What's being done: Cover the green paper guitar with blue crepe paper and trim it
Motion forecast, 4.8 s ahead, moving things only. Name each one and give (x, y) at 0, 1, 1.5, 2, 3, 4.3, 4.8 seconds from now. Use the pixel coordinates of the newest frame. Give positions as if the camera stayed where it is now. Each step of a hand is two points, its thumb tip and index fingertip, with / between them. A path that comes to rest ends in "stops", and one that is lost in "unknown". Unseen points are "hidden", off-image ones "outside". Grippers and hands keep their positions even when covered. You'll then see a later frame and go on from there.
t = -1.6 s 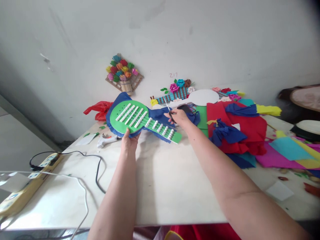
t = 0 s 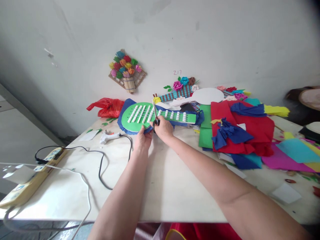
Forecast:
green paper guitar with blue crepe paper backing: (148, 116) (157, 117) (155, 118) (153, 112) (154, 113) (156, 121) (156, 120)
black-handled scissors: (155, 115) (168, 111) (170, 111) (170, 111) (174, 112) (164, 128) (164, 119)
left hand: (143, 125)/(143, 119) (126, 127)/(135, 124) (136, 128)/(136, 126) (143, 126)/(140, 122) (137, 125)/(137, 124) (144, 126)/(139, 129) (145, 141)/(148, 135)
right hand: (151, 122)/(155, 120) (162, 118)/(164, 113) (164, 116)/(167, 113) (161, 118)/(166, 112) (168, 115)/(173, 107) (157, 133)/(161, 130) (162, 126)/(164, 123)

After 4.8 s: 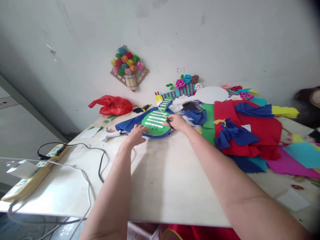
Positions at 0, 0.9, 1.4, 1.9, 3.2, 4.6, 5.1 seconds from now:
black-handled scissors: (166, 117) (159, 125) (155, 128) (155, 129) (160, 126) (163, 129) (166, 133)
left hand: (146, 139)/(149, 133) (152, 133)/(150, 134) (151, 133)/(150, 132) (135, 126)/(134, 133) (148, 130)/(145, 129) (144, 130)/(144, 125) (144, 130)/(144, 125)
right hand: (163, 124)/(165, 122) (157, 131)/(160, 125) (156, 133)/(157, 127) (156, 134)/(155, 130) (152, 129)/(160, 131) (160, 131)/(164, 136) (163, 136)/(166, 140)

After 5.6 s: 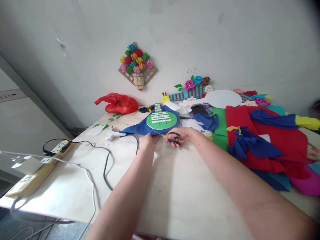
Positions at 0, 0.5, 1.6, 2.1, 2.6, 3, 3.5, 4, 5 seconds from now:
black-handled scissors: (166, 137) (162, 136) (159, 135) (157, 135) (156, 135) (155, 135) (154, 135) (153, 136) (150, 136)
left hand: (150, 134)/(150, 131) (150, 135)/(149, 131) (150, 135)/(149, 132) (150, 135)/(149, 133) (149, 135)/(149, 133) (150, 136)/(148, 135) (150, 136)/(147, 134) (143, 130)/(141, 132) (141, 132)/(138, 132)
right hand: (163, 137)/(167, 143) (157, 135)/(163, 142) (154, 137)/(162, 142) (151, 135)/(160, 141) (150, 136)/(159, 142) (148, 135)/(156, 142) (146, 135)/(154, 142) (144, 137)/(154, 142) (142, 132)/(150, 141)

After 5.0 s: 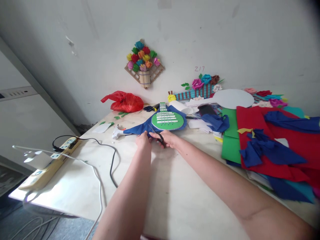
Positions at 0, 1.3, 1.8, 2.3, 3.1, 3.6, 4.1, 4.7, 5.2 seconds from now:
black-handled scissors: (157, 135) (154, 134) (153, 134) (153, 134) (169, 126) (169, 124) (170, 123) (170, 119) (158, 119)
left hand: (146, 131)/(144, 131) (148, 135)/(145, 132) (148, 135)/(145, 133) (146, 133)/(144, 132) (147, 127)/(147, 126) (148, 128)/(148, 126) (145, 129)/(144, 126) (155, 129)/(155, 130) (155, 129)/(155, 129)

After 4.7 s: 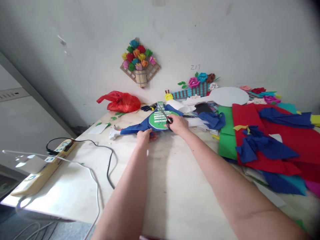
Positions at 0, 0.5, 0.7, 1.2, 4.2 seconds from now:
black-handled scissors: (167, 118) (156, 118) (154, 119) (154, 119) (184, 117)
right hand: (164, 125)/(166, 119) (159, 125)/(157, 119) (159, 125)/(157, 119) (158, 124)/(156, 120) (175, 119)/(176, 113)

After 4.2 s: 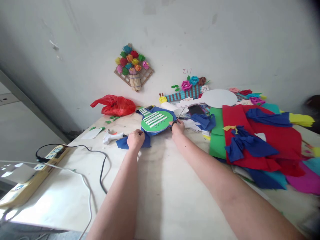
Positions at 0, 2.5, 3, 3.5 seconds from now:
green paper guitar with blue crepe paper backing: (154, 119) (159, 117) (162, 119) (161, 120)
black-handled scissors: (177, 119) (185, 116) (186, 117) (184, 113)
left hand: (143, 133)/(143, 133) (145, 122)/(144, 123) (144, 125)/(143, 122) (148, 134)/(143, 128)
right hand: (168, 122)/(169, 116) (179, 118)/(182, 112) (179, 121)/(183, 117) (179, 117)/(186, 117)

